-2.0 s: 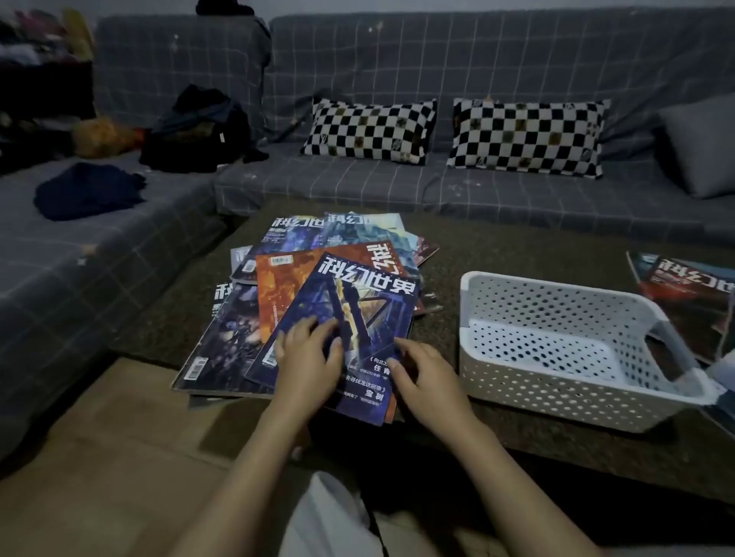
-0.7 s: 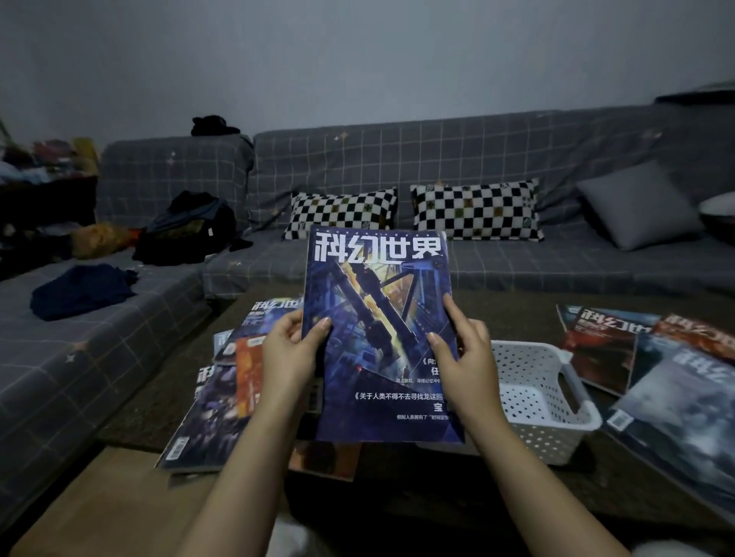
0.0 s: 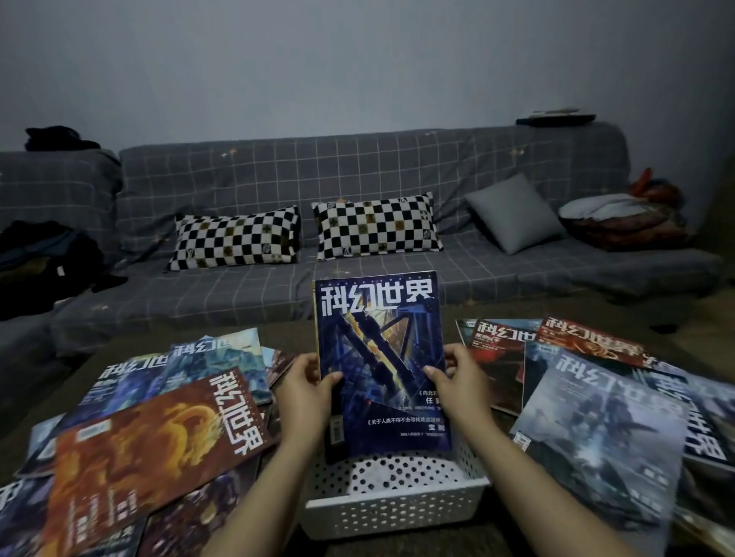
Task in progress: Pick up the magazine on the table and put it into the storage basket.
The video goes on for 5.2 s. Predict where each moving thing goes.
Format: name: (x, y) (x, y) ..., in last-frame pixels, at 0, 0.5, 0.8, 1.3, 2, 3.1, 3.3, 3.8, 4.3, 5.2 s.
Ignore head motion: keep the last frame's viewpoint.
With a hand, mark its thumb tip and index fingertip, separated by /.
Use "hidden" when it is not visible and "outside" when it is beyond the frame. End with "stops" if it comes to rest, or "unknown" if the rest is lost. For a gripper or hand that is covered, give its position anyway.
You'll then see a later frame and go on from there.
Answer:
dark blue magazine with spaceship cover: (381, 364) (377, 368) (384, 386) (384, 399) (400, 401) (400, 401) (400, 401) (400, 401) (400, 401) hidden
orange magazine with dragon cover: (158, 459) (158, 459) (158, 459) (158, 459) (158, 459) (182, 482) (158, 470) (231, 398) (379, 351) (382, 403)
left hand: (338, 370)/(327, 358) (327, 378)/(317, 362) (334, 382)/(332, 368) (332, 395)/(322, 380) (188, 417)/(192, 411) (114, 456)/(89, 457) (61, 463)/(33, 466) (128, 397)/(123, 396) (325, 357)/(319, 357) (331, 408)/(323, 396)
right hand: (424, 366)/(432, 356) (426, 371)/(430, 354) (432, 366)/(434, 354) (429, 377)/(441, 365) (206, 428)/(213, 405) (196, 486)/(240, 431) (172, 479)/(211, 432) (286, 381)/(294, 370) (431, 330)/(433, 323) (428, 384)/(441, 363)

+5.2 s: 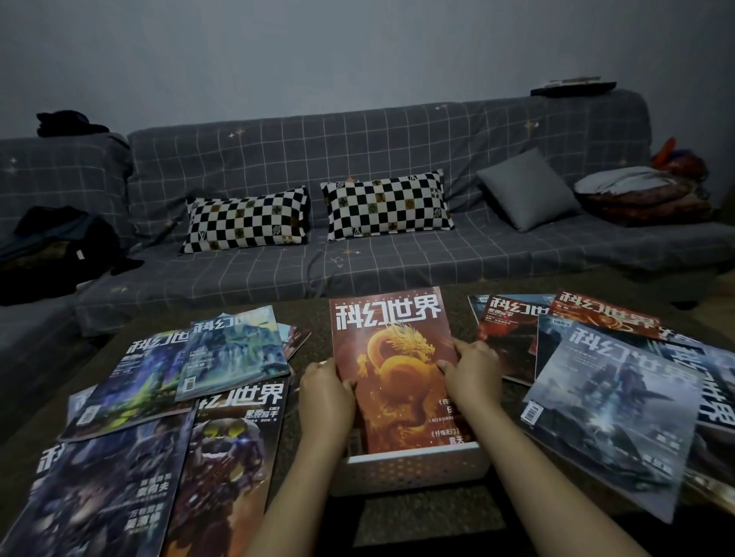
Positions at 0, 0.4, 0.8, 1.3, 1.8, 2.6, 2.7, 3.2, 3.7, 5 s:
pale gray magazine with rocket cover: (612, 413) (612, 413) (612, 413) (615, 409) (615, 433) (507, 345) (462, 342) (395, 364) (397, 372) (425, 366)
left hand: (349, 377)/(340, 366) (355, 370)/(328, 345) (496, 368)/(491, 345) (569, 395)/(548, 386) (569, 398)/(545, 390) (447, 333)/(433, 310) (402, 334)/(389, 313) (349, 368)/(338, 360) (350, 378)/(338, 375) (161, 385)/(162, 381)
right hand: (442, 355)/(455, 335) (442, 356)/(461, 333) (528, 369)/(530, 352) (637, 430)/(665, 424) (679, 442)/(685, 431) (572, 345)/(590, 314) (518, 337)/(532, 306) (444, 347)/(448, 323) (453, 365)/(456, 338) (223, 382)/(253, 366)

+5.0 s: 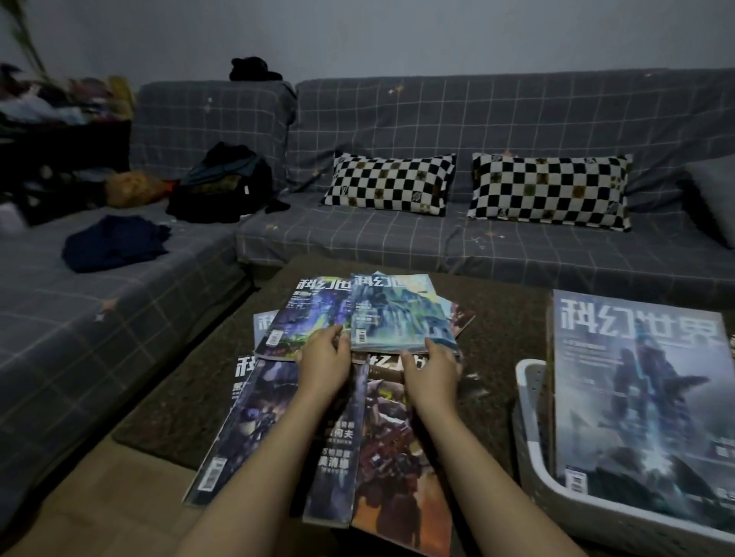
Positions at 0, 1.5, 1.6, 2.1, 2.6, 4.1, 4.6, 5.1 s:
teal magazine with waterfall cover: (399, 312) (439, 269) (489, 268) (625, 339) (596, 381) (646, 396) stops
dark purple magazine with soldiers cover: (270, 419) (270, 419) (270, 419) (270, 419) (270, 419) (270, 419) (305, 427) (337, 468)
left hand: (347, 331)/(342, 326) (388, 327)/(378, 300) (447, 323)/(440, 295) (631, 395)/(597, 343) (590, 431)/(555, 380) (347, 395)/(338, 381) (265, 411)/(249, 402) (274, 471)/(255, 450)
right hand: (405, 346)/(429, 337) (562, 321)/(581, 303) (636, 324)/(663, 308) outside outside (400, 412)/(403, 382) (341, 418)/(364, 396) (377, 456)/(393, 453)

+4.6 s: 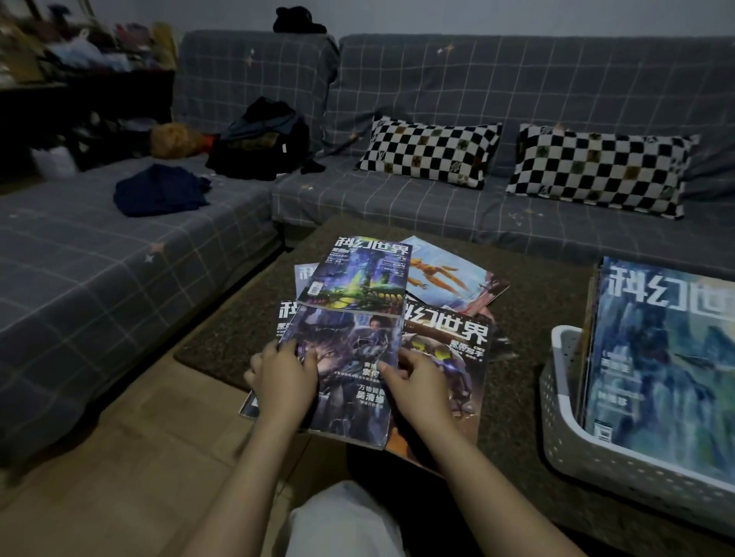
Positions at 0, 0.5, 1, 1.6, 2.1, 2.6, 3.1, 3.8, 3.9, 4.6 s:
dark purple magazine with soldiers cover: (339, 370) (368, 403) (471, 363) (696, 339) (655, 365) (651, 370) (663, 370) stops
purple and green magazine with forest cover: (359, 276) (359, 276) (359, 276) (359, 276) (359, 276) (359, 276) (359, 276) (359, 276) (361, 275) (369, 296)
left hand: (309, 348)/(292, 340) (319, 396)/(302, 378) (428, 369)/(400, 326) (657, 322)/(636, 290) (629, 352)/(596, 322) (626, 369)/(603, 351) (591, 315)/(567, 295) (355, 295)/(353, 291) (343, 295)/(340, 292) (338, 296)/(323, 300)
right hand: (379, 361)/(399, 345) (411, 396)/(426, 395) (582, 388)/(598, 376) outside outside outside (680, 347)/(691, 315) (400, 308)/(404, 299) (392, 310)/(398, 302) (403, 308)/(416, 307)

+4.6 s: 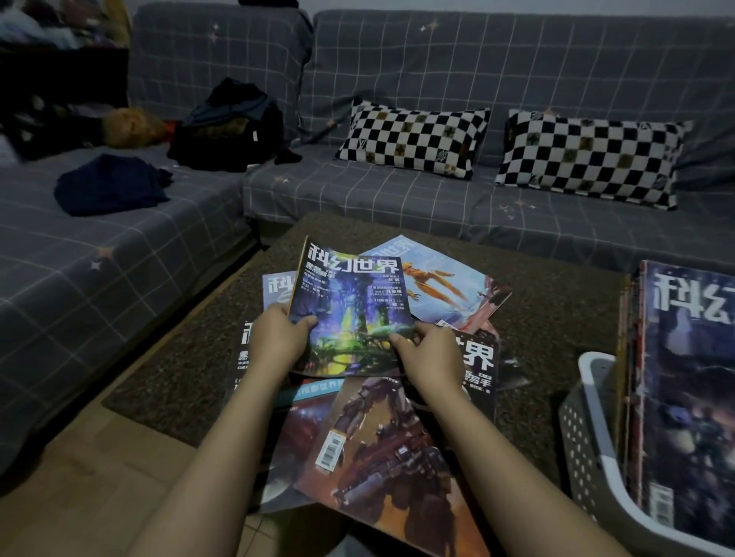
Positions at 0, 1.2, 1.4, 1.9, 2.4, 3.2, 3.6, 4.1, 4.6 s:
purple and green magazine with forest cover: (351, 312) outside outside (724, 405) (724, 413) outside (716, 396) (734, 414) outside
left hand: (314, 316)/(297, 320) outside/(720, 342) outside/(713, 368) (687, 450)/(646, 391) (688, 382)/(654, 339) (691, 361)/(664, 289) (645, 351)/(630, 294) (665, 367)/(629, 310) (526, 397)/(531, 368)
right hand: (393, 329)/(408, 325) outside outside outside outside outside outside outside (602, 428)/(603, 370)

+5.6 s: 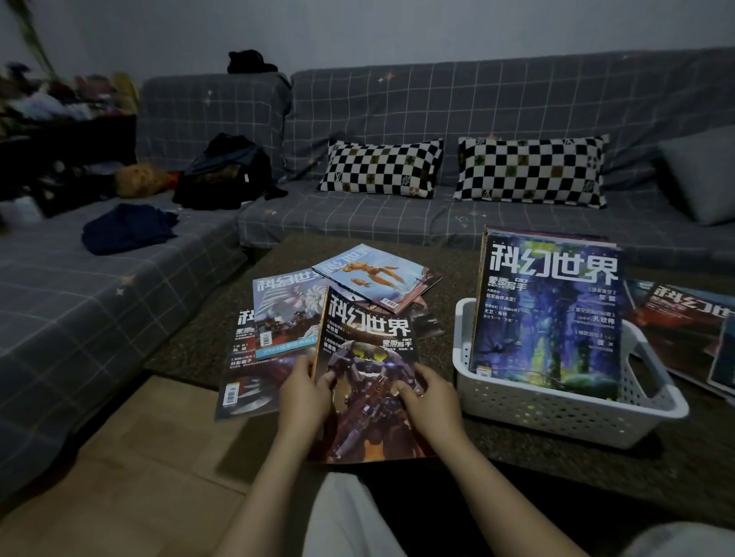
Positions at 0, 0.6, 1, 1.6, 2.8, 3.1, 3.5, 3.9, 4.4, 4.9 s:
brown magazine with armored robot cover: (367, 379) (409, 322) (536, 286) (525, 313) (530, 317) (535, 319) (556, 319) stops
light blue magazine with white winged figure: (287, 310) (287, 310) (287, 310) (287, 310) (287, 310) (287, 310) (287, 310) (287, 310) (300, 312) (314, 352)
left hand: (329, 370)/(322, 363) (363, 334)/(355, 331) (499, 284)/(499, 269) (498, 319)/(484, 273) (495, 316)/(497, 305) (487, 304)/(472, 284) (377, 337)/(389, 329) (309, 338)/(303, 326) (283, 331)/(266, 327) (284, 368)/(275, 360)
right hand: (396, 381)/(412, 363) (478, 346)/(511, 293) (617, 302)/(657, 253) (580, 333)/(634, 277) (594, 327)/(625, 304) (596, 314)/(625, 288) (421, 346)/(423, 316) (349, 347)/(356, 326) (343, 332)/(352, 316) (362, 375)/(370, 372)

